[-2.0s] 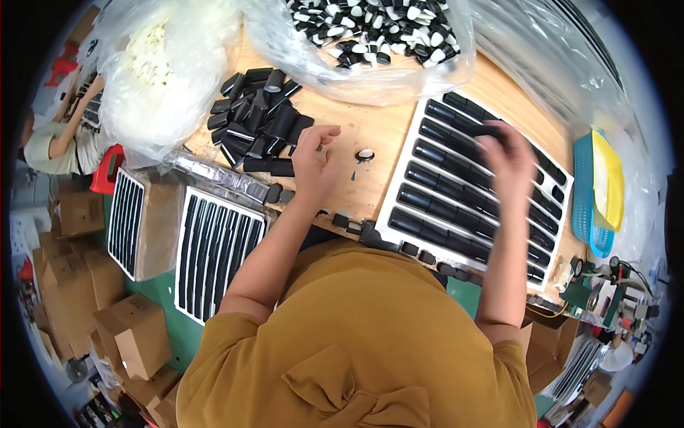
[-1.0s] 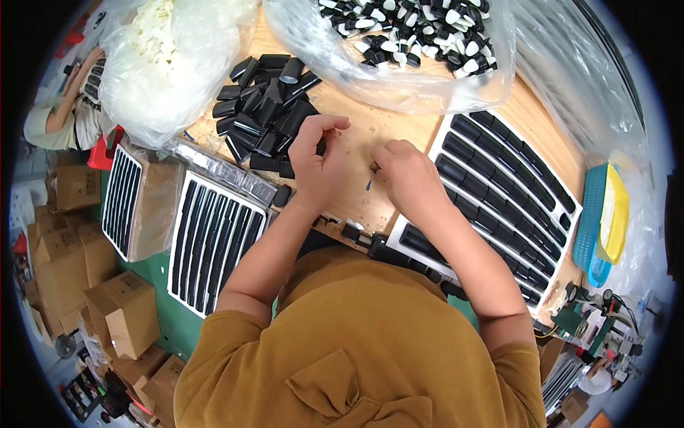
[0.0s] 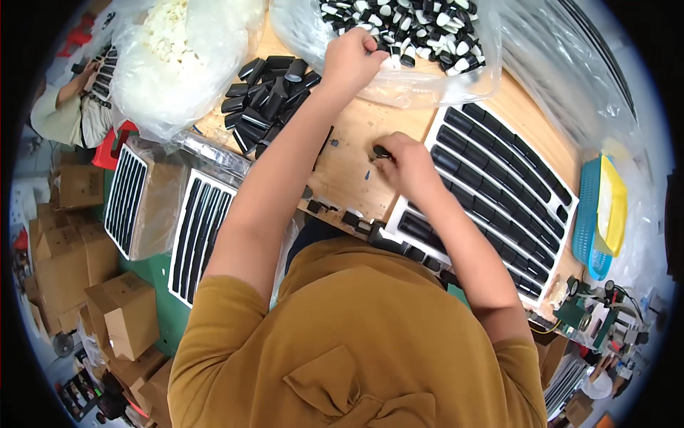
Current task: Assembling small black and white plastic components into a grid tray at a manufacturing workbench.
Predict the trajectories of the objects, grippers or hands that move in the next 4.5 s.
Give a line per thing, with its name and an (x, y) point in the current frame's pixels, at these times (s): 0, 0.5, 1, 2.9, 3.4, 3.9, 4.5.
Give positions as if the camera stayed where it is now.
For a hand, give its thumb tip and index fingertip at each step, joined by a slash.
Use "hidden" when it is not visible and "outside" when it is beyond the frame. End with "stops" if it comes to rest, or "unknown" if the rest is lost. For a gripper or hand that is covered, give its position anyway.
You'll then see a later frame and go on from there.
black oval plastic shell: (382, 151) (542, 171) (556, 204) hidden hidden hidden hidden
small black and white insert: (382, 58) (366, 140) (366, 145) hidden hidden hidden hidden
black oval plastic shell: (561, 214) (561, 214) hidden (380, 153) (548, 169) (557, 210) hidden
left hand: (380, 61)/(367, 52) (363, 149)/(361, 137) (361, 152)/(362, 139) (349, 148)/(361, 128) (343, 142)/(353, 135) (342, 138)/(351, 135) (348, 136)/(355, 134)
right hand: (382, 161)/(379, 143) (539, 169)/(545, 173) (554, 199)/(558, 206) (380, 163)/(378, 147) (545, 169)/(558, 171) (561, 211)/(568, 218) (473, 114)/(481, 102)

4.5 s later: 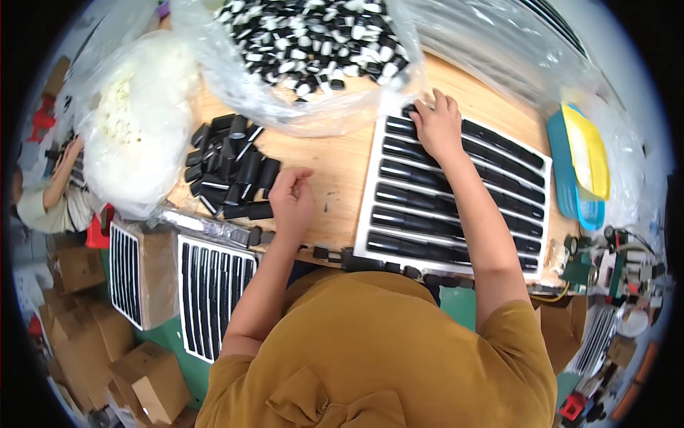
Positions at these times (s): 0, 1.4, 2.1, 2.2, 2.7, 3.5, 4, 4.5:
black oval plastic shell: (413, 110) (334, 179) (332, 179) (330, 176) (265, 159) stops
black oval plastic shell: (432, 115) (432, 115) (432, 115) (432, 115) (432, 115) (430, 114) (432, 114) (360, 159)
small black and white insert: hidden hidden hidden hidden hidden hidden (347, 81) (334, 181)
left hand: (301, 175)/(306, 171) (323, 193)/(321, 165) (301, 187)/(310, 169) (299, 187)/(309, 173) (309, 187)/(314, 182) (324, 88)/(325, 85) (344, 89)/(337, 76) (337, 188)/(333, 175)
right hand: (417, 114)/(421, 99) (342, 184)/(339, 169) (335, 188)/(334, 176) (328, 184)/(329, 171) (270, 129)/(278, 114) (435, 117)/(441, 112) (433, 120)/(439, 105) (366, 167)/(368, 152)

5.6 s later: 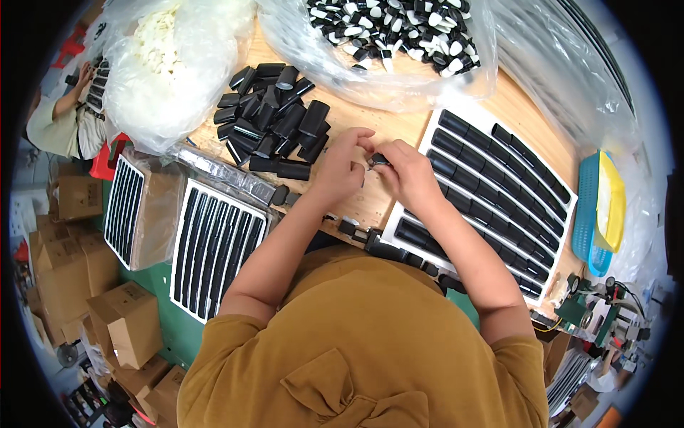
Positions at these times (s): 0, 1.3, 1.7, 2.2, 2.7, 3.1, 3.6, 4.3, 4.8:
black oval plastic shell: (379, 159) (468, 110) (462, 109) (474, 112) (387, 150) (365, 173) (371, 174) (460, 105) (460, 109)
small black and white insert: hidden hidden hidden hidden hidden hidden hidden (367, 54) (367, 157)
left hand: (355, 165)/(372, 134) (358, 141)/(369, 135) (381, 123)/(390, 122) (360, 146)/(371, 145) (347, 140)/(355, 133) (396, 107)/(392, 91) (392, 106)/(397, 93) (370, 66)/(361, 54) (369, 163)/(367, 148)
right hand: (380, 169)/(377, 153) (466, 113)/(473, 108) (465, 112)/(467, 102) (466, 116)/(474, 108) (388, 157)/(391, 143) (361, 177)/(354, 163) (366, 174)/(363, 160) (462, 101)/(470, 106) (499, 117)/(501, 114)

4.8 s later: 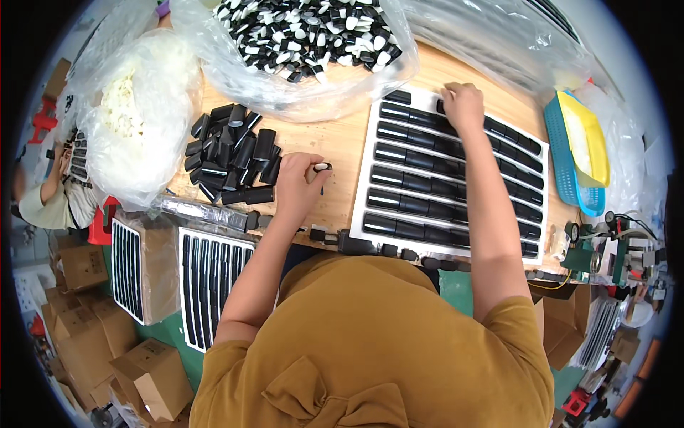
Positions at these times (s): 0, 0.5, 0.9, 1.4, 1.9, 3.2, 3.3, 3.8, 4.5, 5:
black oval plastic shell: (444, 106) (449, 107) (330, 155) (318, 169) hidden (424, 102) stops
small black and white insert: hidden hidden hidden hidden hidden hidden hidden (331, 142) (333, 168) (329, 171)
black oval plastic shell: (462, 113) (462, 113) (462, 113) (462, 113) (462, 113) hidden hidden (464, 113) (427, 112) (335, 165)
left hand: (326, 172)/(320, 159) (325, 178)/(322, 163) (330, 177)/(324, 163) (330, 177)/(321, 154) (331, 111)/(338, 108) (309, 82)/(313, 74) (308, 85)/(313, 75) (338, 147)/(329, 135) (331, 176)/(326, 165) (333, 177)/(328, 164)
right hand: (441, 93)/(443, 89) (453, 109)/(460, 99) (347, 160)/(338, 144) (334, 175)/(320, 161) (333, 175)/(323, 166) (428, 101)/(439, 103) (447, 96)/(454, 99) (461, 112)/(472, 113) (418, 121)/(425, 112) (341, 172)/(337, 160)

